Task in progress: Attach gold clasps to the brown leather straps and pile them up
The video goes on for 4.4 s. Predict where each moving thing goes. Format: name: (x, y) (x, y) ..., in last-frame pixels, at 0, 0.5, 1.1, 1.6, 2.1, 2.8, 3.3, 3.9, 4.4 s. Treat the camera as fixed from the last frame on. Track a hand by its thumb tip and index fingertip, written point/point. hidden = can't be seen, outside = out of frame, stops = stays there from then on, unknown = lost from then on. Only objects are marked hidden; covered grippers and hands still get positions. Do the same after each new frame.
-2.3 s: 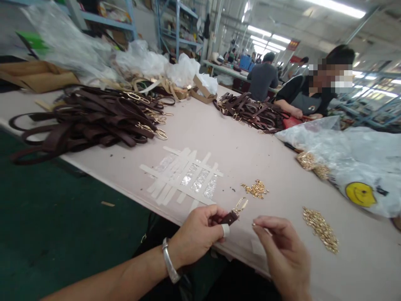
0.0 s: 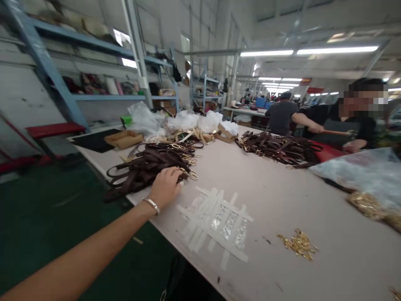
brown leather strap with gold clasp: hidden hidden (208, 161) (235, 259) (233, 272) (249, 290) (269, 281) (279, 299) (278, 296)
small gold rivet post: hidden hidden hidden hidden (309, 269) (279, 280) (272, 288) hidden hidden

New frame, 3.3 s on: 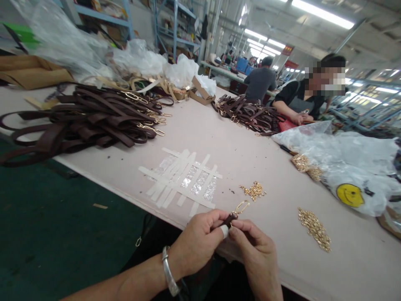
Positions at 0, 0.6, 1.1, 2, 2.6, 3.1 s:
brown leather strap with gold clasp: (229, 221) (236, 231) (235, 229) (233, 225) stops
left hand: (229, 231)/(241, 222) (230, 240)/(242, 227) unknown
right hand: (233, 230)/(230, 228) (239, 236)/(245, 237) (314, 233)/(307, 225) (245, 239)/(242, 235) (246, 235)/(238, 228) (244, 234)/(239, 227)

